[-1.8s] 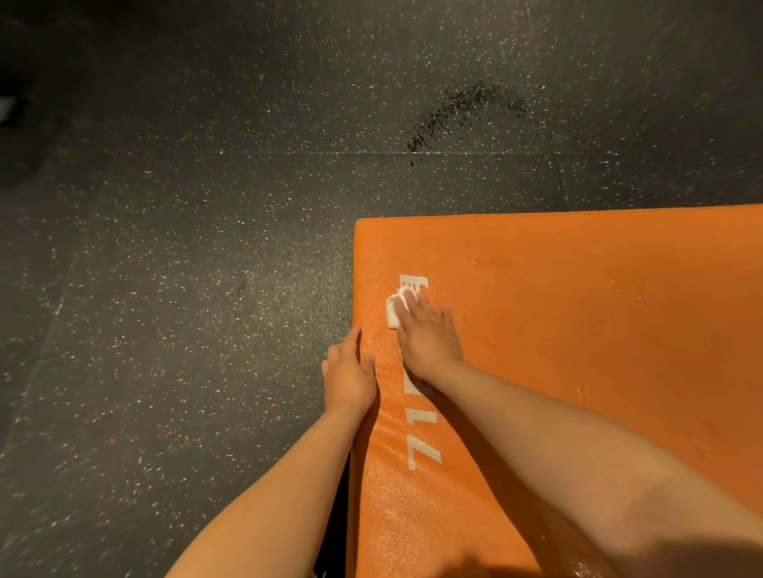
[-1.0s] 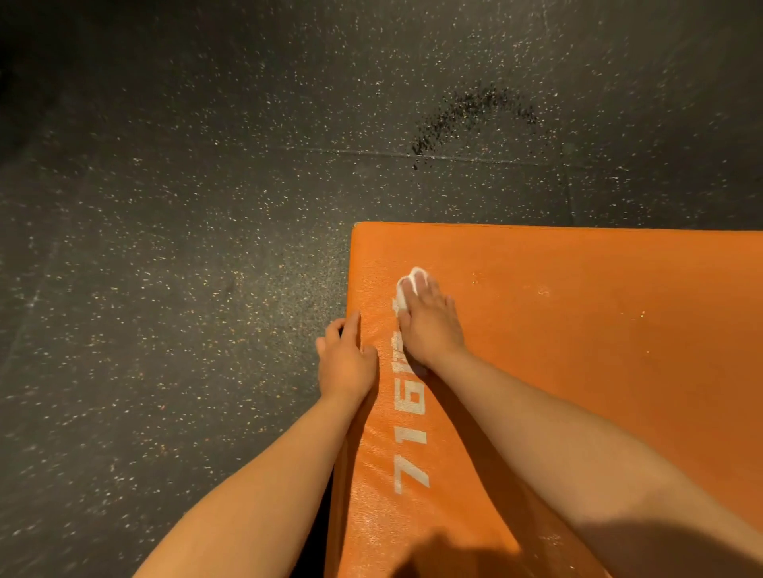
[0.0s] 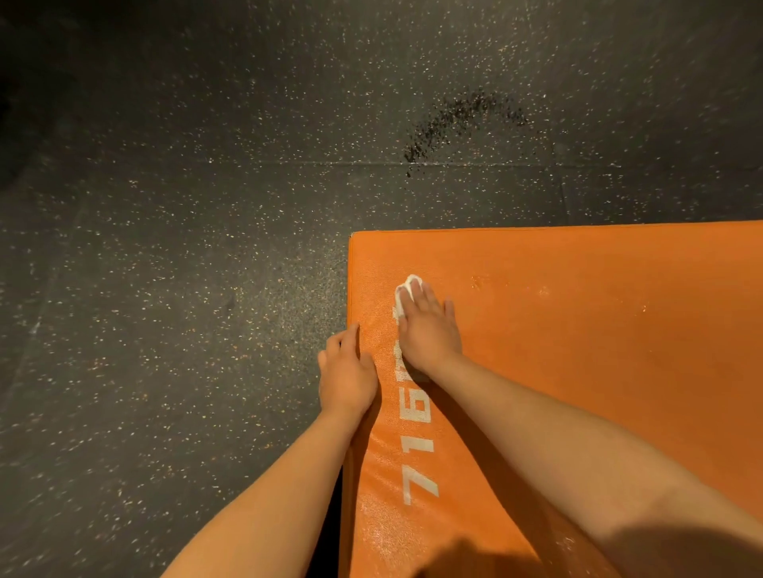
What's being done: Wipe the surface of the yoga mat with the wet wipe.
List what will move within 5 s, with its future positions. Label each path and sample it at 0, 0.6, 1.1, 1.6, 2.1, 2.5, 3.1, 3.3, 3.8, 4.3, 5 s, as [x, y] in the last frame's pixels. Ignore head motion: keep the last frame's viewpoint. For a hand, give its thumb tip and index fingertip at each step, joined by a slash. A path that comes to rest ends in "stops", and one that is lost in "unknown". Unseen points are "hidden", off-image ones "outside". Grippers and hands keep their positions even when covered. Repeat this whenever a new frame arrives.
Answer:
white wet wipe: [408, 293] [381, 282] [398, 291] [371, 268] [360, 243] [354, 253] [391, 277] [396, 316] [416, 456] [440, 481] [370, 465]
orange yoga mat: [620, 399] [620, 399] [620, 399] [620, 399] [620, 399] [620, 399] [620, 399] [620, 399] [620, 399] [620, 399] [633, 369]
left hand: [361, 348]/[351, 319] [359, 333]/[345, 305] [357, 334]/[346, 309] [357, 299]/[349, 280] [357, 294]/[350, 269] [360, 292]/[350, 268] [375, 327]/[368, 297] [380, 360]/[370, 331] [401, 493]/[382, 456] [407, 546]/[368, 503] [301, 470]/[304, 435]
right hand: [407, 313]/[405, 283] [381, 307]/[373, 278] [392, 320]/[390, 287] [372, 295]/[363, 267] [360, 263]/[351, 242] [358, 270]/[346, 256] [391, 296]/[388, 268] [397, 334]/[392, 304] [418, 483]/[406, 442] [444, 513]/[431, 463] [370, 501]/[358, 449]

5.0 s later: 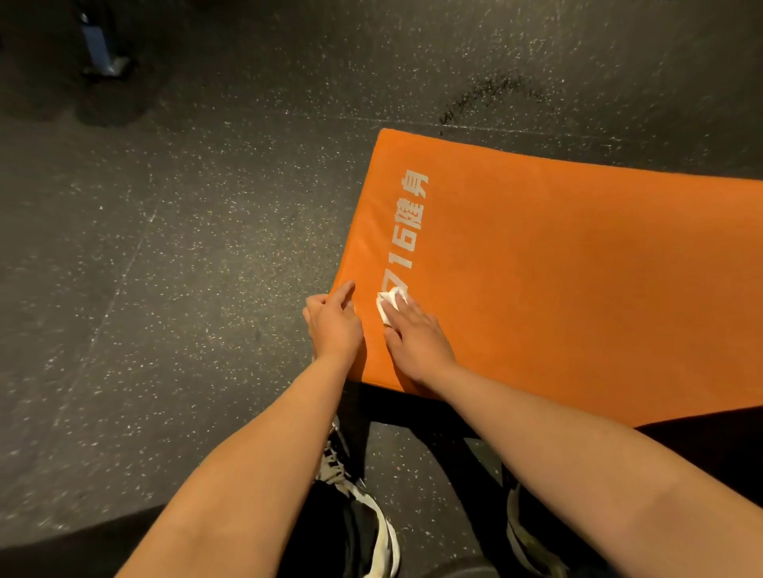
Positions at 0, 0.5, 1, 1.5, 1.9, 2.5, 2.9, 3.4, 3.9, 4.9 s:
white wet wipe: [391, 304] [384, 333] [408, 346] [399, 360] [393, 354] [411, 359] [432, 364] [440, 361] [446, 366] [463, 367]
orange yoga mat: [602, 286] [578, 282] [586, 283] [587, 283] [591, 284] [604, 288] [613, 282] [608, 284] [610, 289] [600, 291]
left hand: [344, 298]/[347, 281] [365, 340]/[358, 319] [409, 366]/[408, 352] [409, 382]/[403, 354] [399, 373]/[392, 347] [419, 378]/[412, 355] [422, 379]/[425, 367] [434, 398]/[438, 356] [439, 383]/[441, 367] [446, 382]/[463, 352]
right hand: [389, 325]/[384, 295] [385, 357]/[381, 334] [421, 372]/[426, 348] [433, 377]/[437, 349] [442, 378]/[443, 352] [465, 381]/[459, 355] [474, 388]/[469, 355] [468, 390]/[466, 356] [463, 392]/[466, 364] [486, 373]/[484, 353]

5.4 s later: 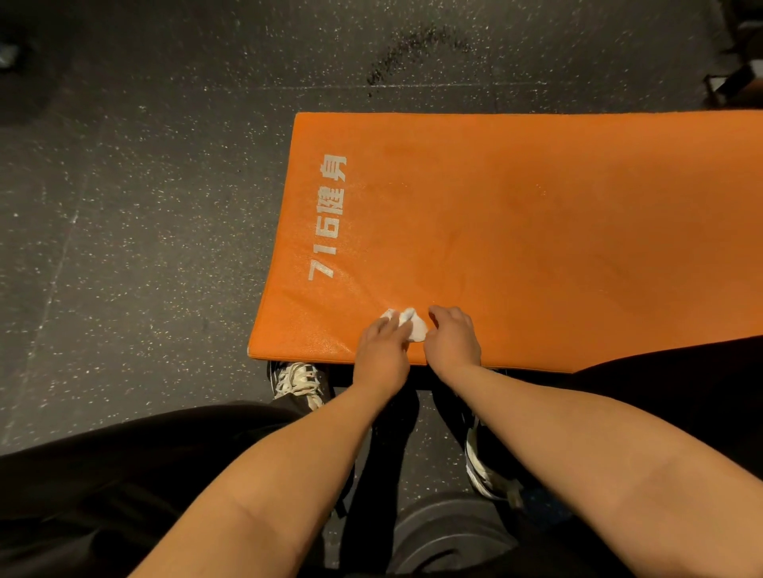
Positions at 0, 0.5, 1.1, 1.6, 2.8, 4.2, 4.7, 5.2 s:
white wet wipe: [408, 324] [388, 329] [426, 323] [428, 306] [370, 286] [418, 325] [436, 326] [414, 301]
orange yoga mat: [542, 235] [539, 236] [544, 234] [543, 236] [522, 243] [549, 236] [541, 245] [534, 248]
left hand: [395, 348]/[410, 321] [372, 340]/[360, 313] [374, 351]/[371, 319] [373, 338]/[373, 312] [358, 312]/[349, 286] [400, 352]/[393, 355] [398, 345]/[398, 320] [389, 322]/[391, 296]
right hand: [441, 326]/[434, 305] [396, 335]/[384, 310] [431, 335]/[428, 305] [433, 322]/[431, 293] [380, 293]/[365, 274] [425, 335]/[421, 319] [439, 340]/[441, 320] [413, 314]/[416, 291]

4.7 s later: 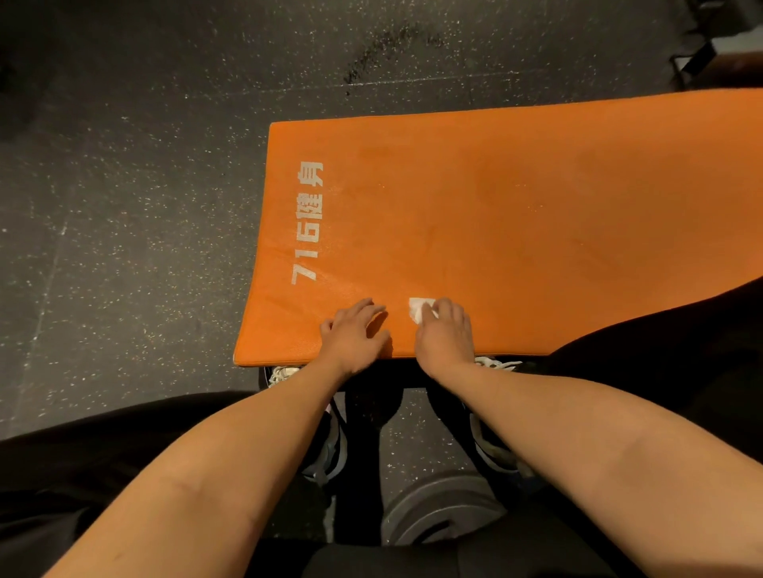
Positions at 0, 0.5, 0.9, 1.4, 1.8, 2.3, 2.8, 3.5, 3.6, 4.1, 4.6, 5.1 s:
white wet wipe: [422, 310] [400, 288] [382, 276] [376, 268] [367, 271] [354, 265] [366, 252] [370, 265] [400, 258] [429, 263] [429, 274] [416, 255]
orange yoga mat: [522, 229] [516, 231] [506, 230] [509, 228] [507, 231] [505, 238] stops
left hand: [386, 330]/[385, 306] [376, 309]/[378, 284] [360, 290]/[357, 269] [358, 286]/[355, 267] [355, 291]/[351, 270] [339, 291]/[329, 271] [351, 289]/[339, 270] [371, 299]/[370, 283] [381, 298]/[378, 285] [388, 298]/[380, 278] [390, 302]/[382, 282] [377, 286]/[372, 265]
right hand: [425, 323]/[427, 305] [400, 300]/[402, 279] [385, 288]/[385, 266] [384, 275]/[382, 255] [378, 282]/[373, 258] [357, 270]/[356, 251] [372, 260]/[372, 239] [376, 280]/[377, 259] [403, 270]/[409, 251] [427, 278]/[438, 259] [428, 288]/[441, 268] [401, 274]/[413, 253]

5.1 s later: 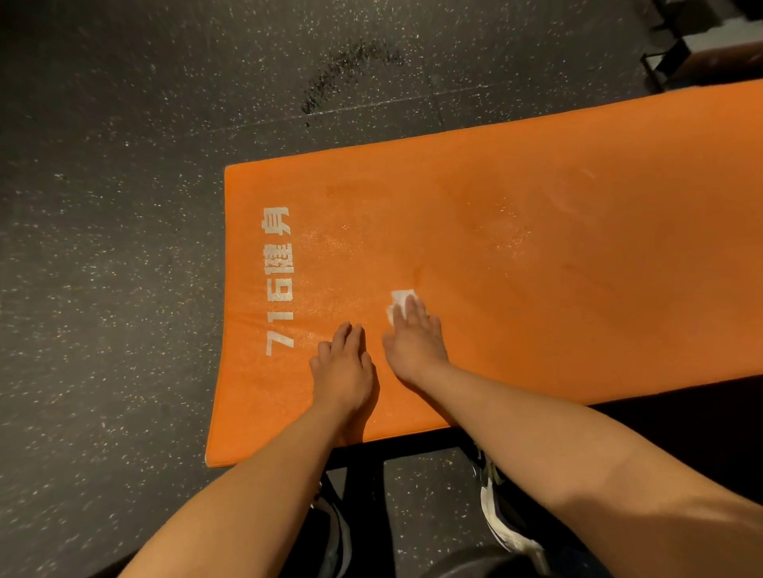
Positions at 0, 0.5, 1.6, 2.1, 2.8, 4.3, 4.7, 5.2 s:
white wet wipe: [402, 305] [368, 284] [339, 283] [365, 286] [318, 288] [377, 336] [373, 328] [400, 282]
left hand: [362, 349]/[354, 323] [346, 323]/[342, 303] [319, 324]/[312, 298] [327, 323]/[317, 298] [306, 315]/[297, 292] [345, 367]/[338, 340] [347, 362]/[343, 335] [344, 329]/[339, 308]
right hand: [388, 330]/[398, 302] [361, 307]/[367, 281] [342, 300]/[339, 278] [363, 307]/[367, 281] [324, 309]/[315, 288] [390, 355]/[377, 329] [383, 347]/[371, 321] [396, 303]/[398, 277]

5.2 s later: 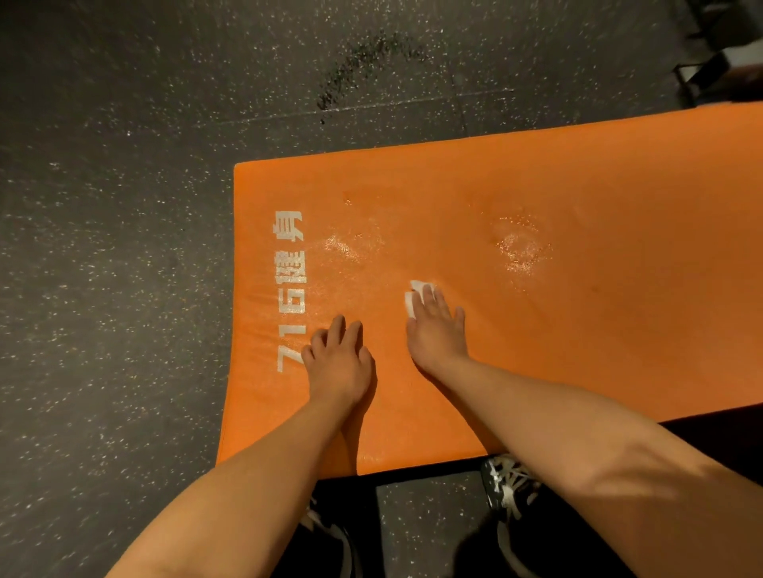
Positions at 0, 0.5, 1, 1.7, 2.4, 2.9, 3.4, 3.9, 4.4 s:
white wet wipe: [418, 297] [389, 264] [354, 266] [367, 243] [347, 237] [323, 235] [357, 247] [343, 227] [342, 212]
left hand: [361, 346]/[355, 323] [346, 311]/[340, 288] [325, 306]/[317, 282] [328, 288]/[316, 265] [321, 277]/[312, 254] [320, 274]/[310, 251] [332, 275]/[315, 250] [322, 261]/[307, 237] [318, 258]/[304, 233]
right hand: [414, 319]/[417, 291] [385, 287]/[387, 258] [353, 291]/[351, 262] [371, 265]/[368, 234] [349, 261]/[345, 231] [326, 260]/[318, 234] [366, 268]/[358, 239] [346, 243]/[343, 221] [349, 236]/[340, 204]

